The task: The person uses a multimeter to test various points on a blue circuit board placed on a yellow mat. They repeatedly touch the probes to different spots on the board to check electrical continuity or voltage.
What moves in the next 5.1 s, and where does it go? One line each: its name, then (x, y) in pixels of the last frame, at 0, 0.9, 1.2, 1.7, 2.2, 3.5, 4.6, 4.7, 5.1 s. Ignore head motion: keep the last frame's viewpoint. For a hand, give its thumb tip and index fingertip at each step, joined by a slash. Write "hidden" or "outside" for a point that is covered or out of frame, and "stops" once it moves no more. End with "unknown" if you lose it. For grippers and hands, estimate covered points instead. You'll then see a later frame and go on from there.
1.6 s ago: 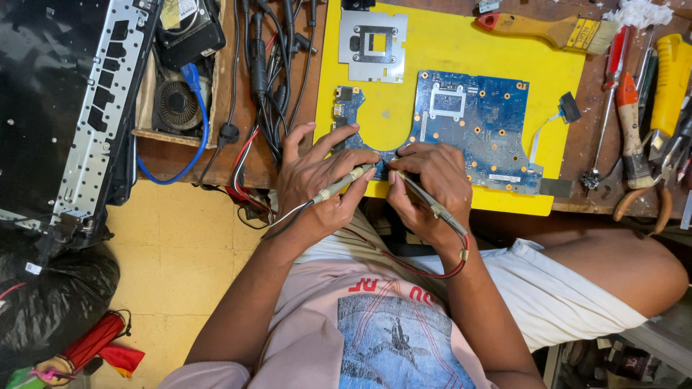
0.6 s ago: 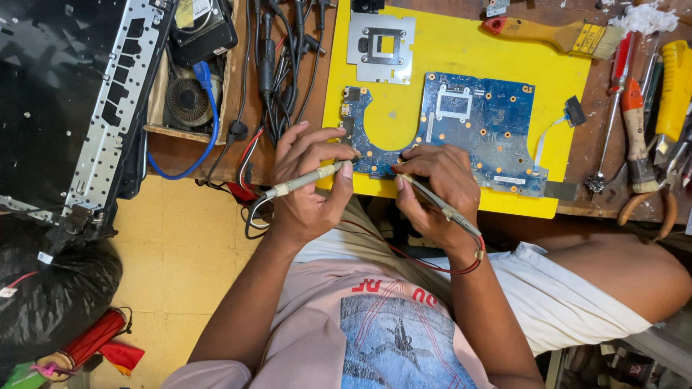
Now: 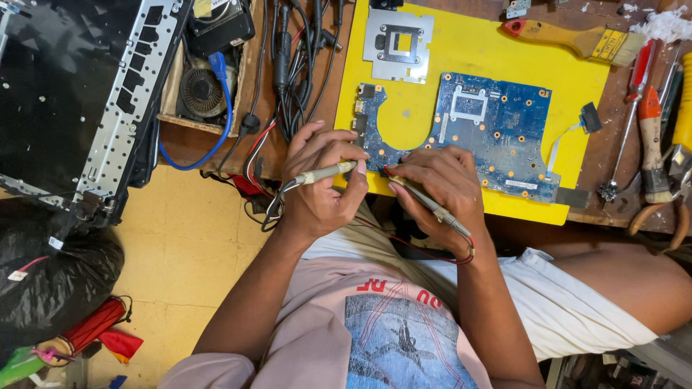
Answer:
red-tipped multimeter probe: (427, 201) (423, 200) (423, 201) (423, 203) (406, 196) stops
left hand: (358, 162)/(359, 164) (363, 160)/(363, 162) (362, 159)/(362, 161) (363, 159)/(364, 163) (354, 151)/(354, 150) stops
right hand: (393, 181)/(391, 171) (389, 177)/(387, 170) (387, 180)/(385, 172) (385, 179)/(384, 172) (371, 164)/(376, 158) stops

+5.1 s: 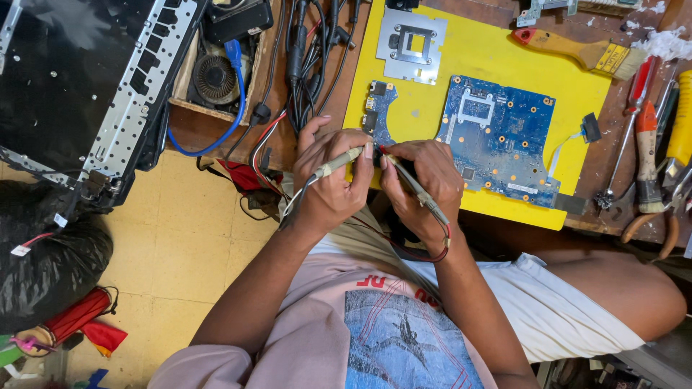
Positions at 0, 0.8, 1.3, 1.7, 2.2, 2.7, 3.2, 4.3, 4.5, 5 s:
black-tipped multimeter probe: (338, 161) (340, 159) (338, 159) (341, 158) (340, 158) (340, 158) (342, 158) (327, 170) (362, 179) (400, 168)
red-tipped multimeter probe: (417, 189) (412, 189) (415, 189) (413, 188) (412, 188) (416, 188) (414, 189) (563, 216) (531, 212) (504, 210)
left hand: (366, 145)/(369, 146) (365, 145)/(367, 145) (366, 144)/(368, 143) (367, 144)/(369, 145) (367, 144)/(368, 144) (368, 142)/(369, 143) (369, 143)/(370, 144) (371, 155)/(374, 134) (402, 163)/(405, 149) (436, 157)/(436, 151)
right hand: (385, 155)/(386, 150) (382, 158)/(383, 151) (383, 157)/(384, 150) (381, 157)/(384, 152) (381, 157)/(384, 152) (385, 156)/(386, 151) (383, 155)/(385, 152) (563, 192)/(567, 176) (518, 182)/(535, 172) (471, 172)/(476, 170)

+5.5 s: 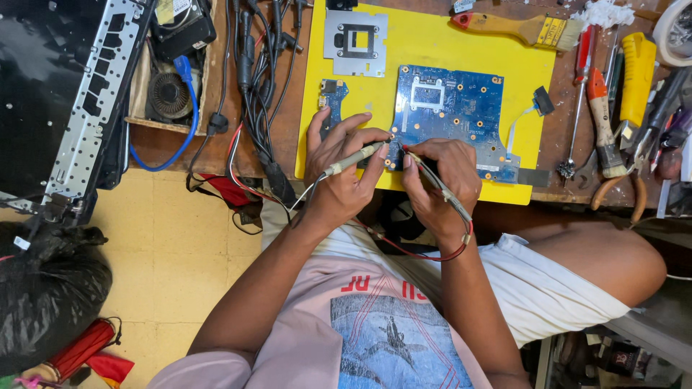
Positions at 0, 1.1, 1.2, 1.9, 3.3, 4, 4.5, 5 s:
black-tipped multimeter probe: (355, 158) (279, 154) (285, 157) (316, 167) (317, 161) (319, 146) (315, 145) (291, 155)
red-tipped multimeter probe: (438, 184) (445, 187) (439, 191) (400, 188) (400, 188) (400, 189) (407, 194) (552, 189)
left hand: (384, 145)/(386, 139) (322, 139)/(324, 135) (327, 143)/(330, 140) (350, 149)/(350, 151) (352, 150)/(351, 148) (352, 142)/(349, 141) (351, 142)/(349, 142) (335, 139)/(340, 125)
right hand: (408, 154)/(412, 151) (422, 155)/(426, 150) (414, 156)/(419, 151) (372, 161)/(374, 156) (371, 160)/(373, 155) (372, 160)/(372, 156) (377, 163)/(377, 158) (554, 160)/(561, 145)

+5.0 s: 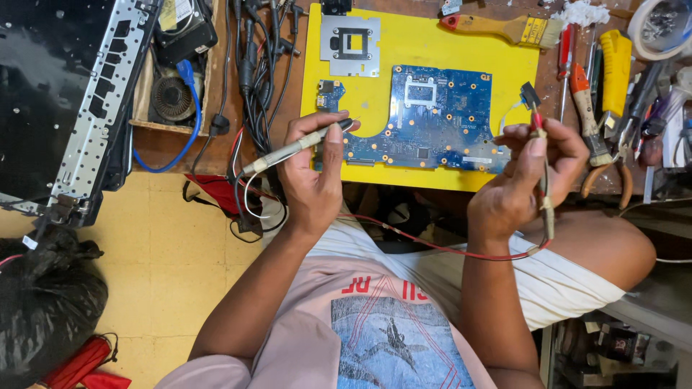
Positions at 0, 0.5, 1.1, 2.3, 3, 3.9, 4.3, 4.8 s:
black-tipped multimeter probe: (294, 148) (374, 153) (392, 151) (403, 160) (397, 149) (399, 148) (394, 146) (389, 146)
red-tipped multimeter probe: (543, 173) (501, 183) (521, 187) (475, 177) stops
left hand: (336, 132)/(340, 119) (410, 139)/(413, 124) (423, 139)/(425, 126) (428, 146)/(433, 142) (425, 140)/(430, 133) (426, 139)/(431, 134) (425, 138)/(428, 133) (417, 135)/(421, 129)
right hand: (543, 146)/(548, 132) (504, 161)/(477, 124) (529, 159)/(482, 123) (449, 144)/(450, 147) stops

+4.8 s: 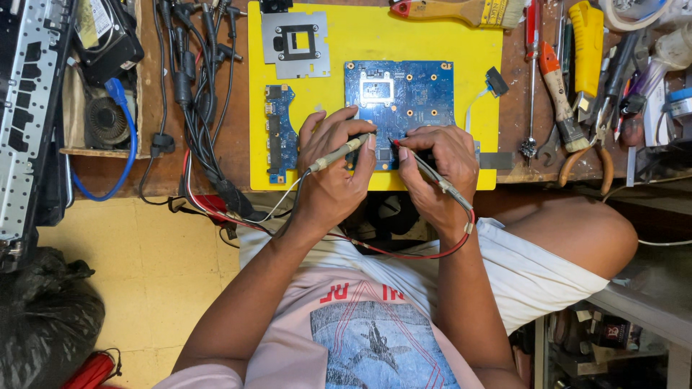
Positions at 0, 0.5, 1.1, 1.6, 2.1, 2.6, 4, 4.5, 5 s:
black-tipped multimeter probe: (339, 152) (347, 152) (346, 152) (354, 150) stops
red-tipped multimeter probe: (436, 176) (430, 171) (429, 171) (429, 167) stops
right hand: (404, 146)/(405, 145) (398, 143)/(398, 140) (395, 143)/(397, 141) (398, 137)/(400, 132) stops

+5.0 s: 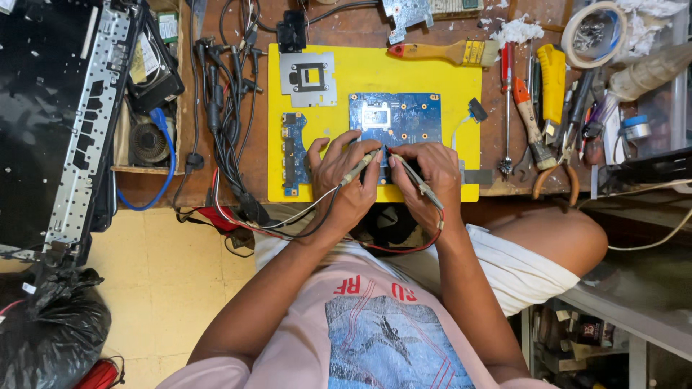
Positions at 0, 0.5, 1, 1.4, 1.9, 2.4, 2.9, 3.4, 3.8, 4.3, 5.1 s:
black-tipped multimeter probe: (359, 168) (350, 162) (361, 161) (361, 163) (361, 163) (358, 157) (358, 158) (360, 157) (352, 162) (329, 168) (351, 159)
red-tipped multimeter probe: (417, 182) (433, 167) (417, 170) (415, 170) (416, 170) (413, 166) (413, 165) (412, 165) (414, 171) (420, 178) (400, 170)
left hand: (379, 152)/(378, 148) (371, 145)/(371, 135) (377, 145)/(375, 137) (377, 146)/(377, 140) (378, 147)/(377, 139) (375, 142)/(375, 132) (375, 142)/(377, 133) (375, 142)/(377, 133) (371, 142)/(371, 132) (353, 145)/(351, 137) (366, 144)/(365, 133)
right hand: (395, 157)/(396, 152) (403, 142)/(404, 132) (391, 144)/(390, 140) (390, 144)/(391, 141) (391, 142)/(390, 139) (389, 140)/(387, 135) (389, 139)/(387, 134) (387, 139)/(387, 134) (392, 143)/(391, 137) (406, 148)/(407, 142) (381, 149)/(384, 142)

